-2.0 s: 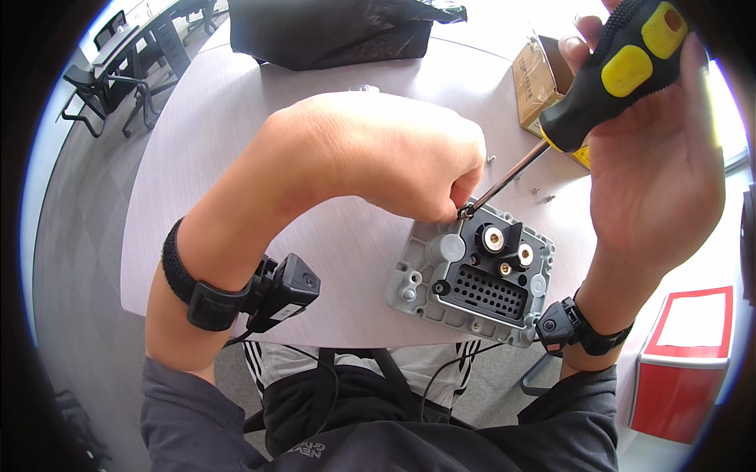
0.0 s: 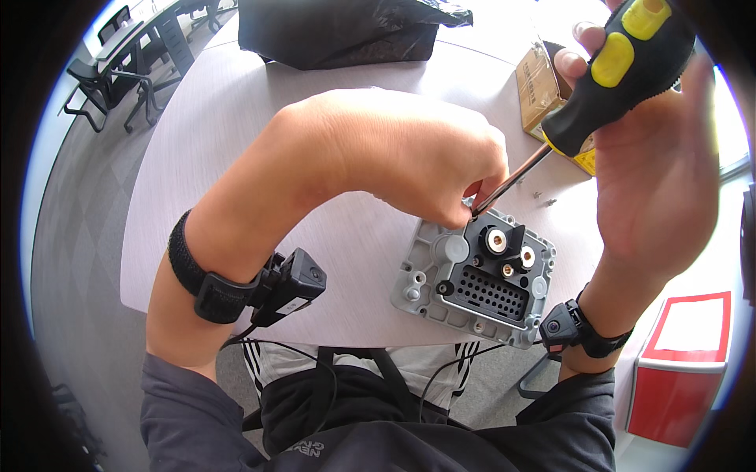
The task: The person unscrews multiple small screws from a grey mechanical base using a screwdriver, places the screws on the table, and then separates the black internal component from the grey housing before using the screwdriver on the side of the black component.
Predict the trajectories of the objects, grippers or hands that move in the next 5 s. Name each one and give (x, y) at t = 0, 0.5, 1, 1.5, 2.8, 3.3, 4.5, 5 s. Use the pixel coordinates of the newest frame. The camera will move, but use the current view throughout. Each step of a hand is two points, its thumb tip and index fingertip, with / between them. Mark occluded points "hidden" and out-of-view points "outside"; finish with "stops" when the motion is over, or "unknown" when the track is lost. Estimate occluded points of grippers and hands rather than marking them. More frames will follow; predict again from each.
black and yellow screwdriver: (579, 118) (593, 138) (573, 113) (567, 109) (577, 110) (648, 98) (683, 135) (679, 133)
small silver screw: (474, 214) (475, 212) (473, 213) (474, 212) (474, 212) hidden hidden (630, 76)
left hand: (457, 205)/(464, 200) (457, 206)/(465, 198) (455, 203)/(461, 198) (455, 204)/(463, 198) (457, 207)/(462, 198) (467, 200)/(463, 193) (592, 95)/(633, 44) (593, 77)/(632, 41)
right hand: (701, 81)/(635, 24) (680, 74)/(643, 28) (684, 57)/(614, 3) (697, 87)/(620, 20) (679, 63)/(604, 18) (717, 137)/(679, 97) (649, 105)/(652, 61) (636, 87)/(650, 57)

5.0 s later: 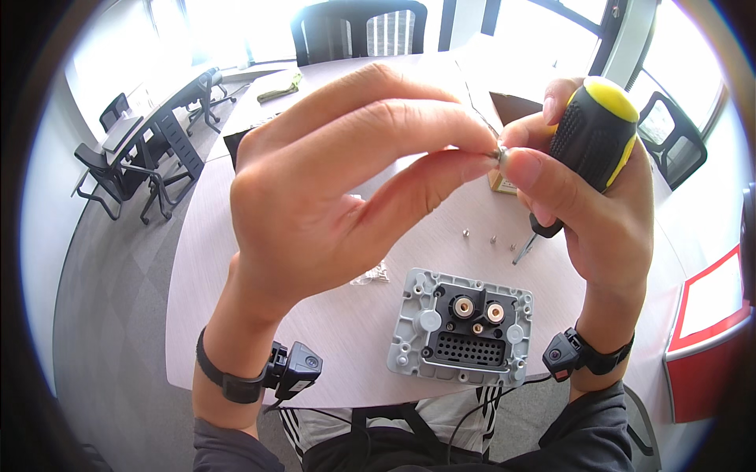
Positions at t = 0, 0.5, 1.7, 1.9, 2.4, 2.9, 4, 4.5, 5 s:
black and yellow screwdriver: (573, 175) (579, 174) (602, 166) (617, 155) (655, 167) (607, 195) (604, 176) (623, 169) (577, 209)
small silver screw: (500, 155) (504, 155) (467, 155) (424, 209) (443, 230) hidden hidden (445, 227) (445, 227)
left hand: (463, 177)/(479, 133) (463, 172)/(479, 131) (448, 157)/(450, 131) (415, 206)/(412, 200) (436, 226)/(431, 223) (455, 291)/(459, 246) (482, 208)/(475, 250) (444, 276)/(431, 259) (434, 322)/(447, 284)
right hand: (505, 164)/(536, 105) (508, 169)/(545, 103) (531, 139)/(570, 93) (599, 88)/(604, 73) (692, 102)/(693, 108) (641, 120)/(637, 128) (606, 171)/(598, 182) (613, 181)/(603, 196) (595, 191)/(583, 208)

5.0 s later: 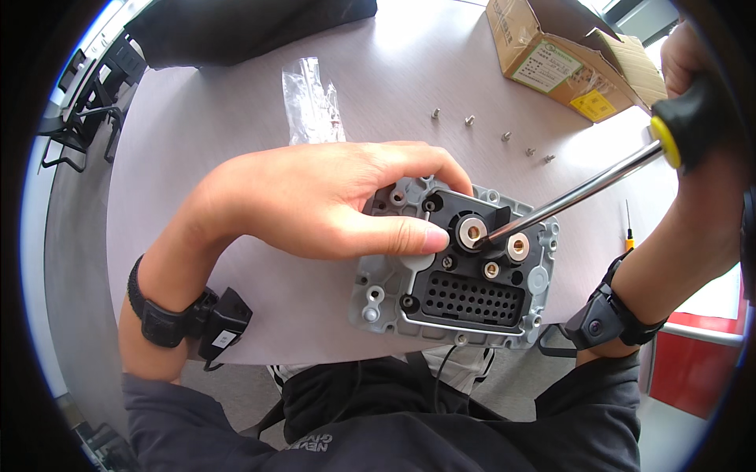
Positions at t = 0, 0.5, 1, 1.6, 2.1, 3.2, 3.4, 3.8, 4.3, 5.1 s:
black and yellow screwdriver: (683, 133) (626, 148) (647, 220) (650, 270) (659, 274) (629, 175) (651, 192) (693, 201) hidden hidden
small silver screw: (449, 262) (449, 262) (449, 262) (457, 251) (462, 255) (464, 250) (467, 252) hidden hidden hidden
left hand: (433, 253)/(451, 193) (439, 238)/(451, 194) (454, 238)/(459, 193) (505, 196)/(468, 184) (510, 177)/(464, 190) (499, 179)/(474, 177) (490, 185)/(490, 159) (506, 248)/(515, 230) (485, 255)/(461, 216) (537, 271)/(510, 226)

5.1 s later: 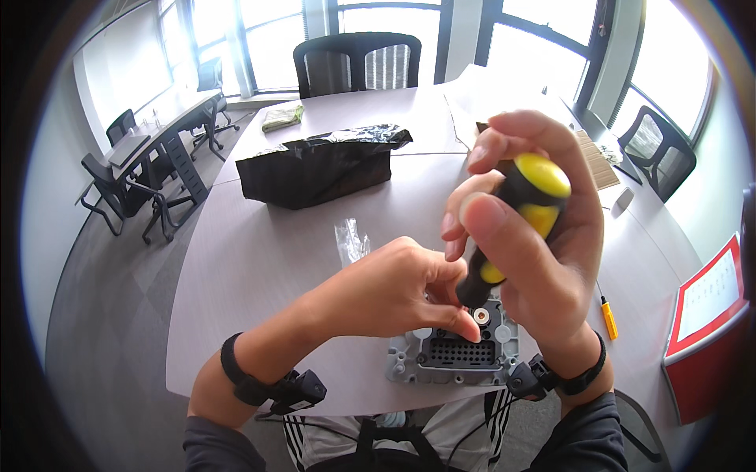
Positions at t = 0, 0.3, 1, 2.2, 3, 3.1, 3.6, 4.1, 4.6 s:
black and yellow screwdriver: (494, 260) (483, 262) (472, 256) (466, 254) (479, 263) (478, 257) (480, 254) (475, 256) (474, 256)
left hand: (475, 319)/(464, 304) (468, 322)/(457, 308) (476, 324)/(434, 313) (471, 327)/(439, 312) (479, 327)/(442, 296) (476, 329)/(454, 290) (465, 335)/(458, 288) (461, 323)/(460, 285) (463, 322)/(457, 293)
right hand: (480, 216)/(485, 116) (476, 214)/(485, 97) (486, 198)/(495, 102) (485, 213)/(486, 120) (481, 202)/(482, 116) (504, 209)/(502, 122) (511, 203)/(506, 123) (493, 198)/(493, 117) (504, 197)/(501, 122)

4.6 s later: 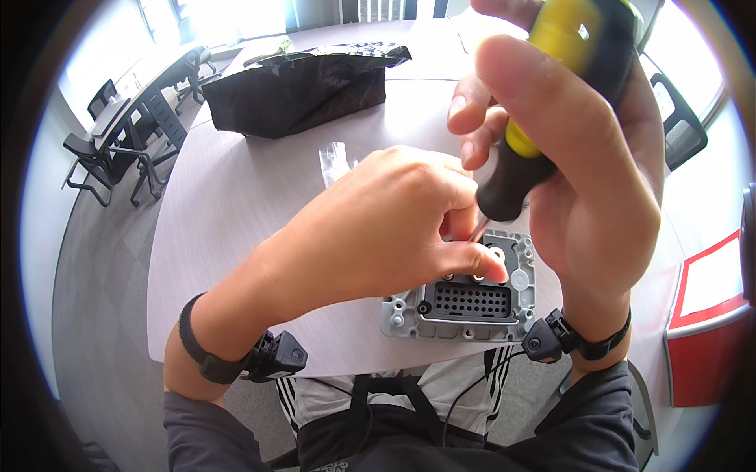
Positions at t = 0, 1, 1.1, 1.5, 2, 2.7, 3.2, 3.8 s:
black and yellow screwdriver: (522, 163) (528, 164) (537, 161) (602, 143) (592, 146) (591, 135) stops
small silver screw: (448, 277) (454, 279) (448, 278) hidden hidden (407, 195) (401, 190) (393, 183)
left hand: (479, 266)/(470, 229) (441, 283)/(446, 264) (441, 283)/(444, 265) (447, 282)/(444, 270) (441, 275)/(431, 266) (402, 187)/(394, 186) (394, 182)/(397, 173) (389, 177)/(390, 170)
right hand: (590, 58)/outside outside (575, 2)/outside (633, 19)/outside (639, 20)/outside (663, 50)/(624, 13) (663, 62)/(628, 29) (667, 80)/(636, 49)

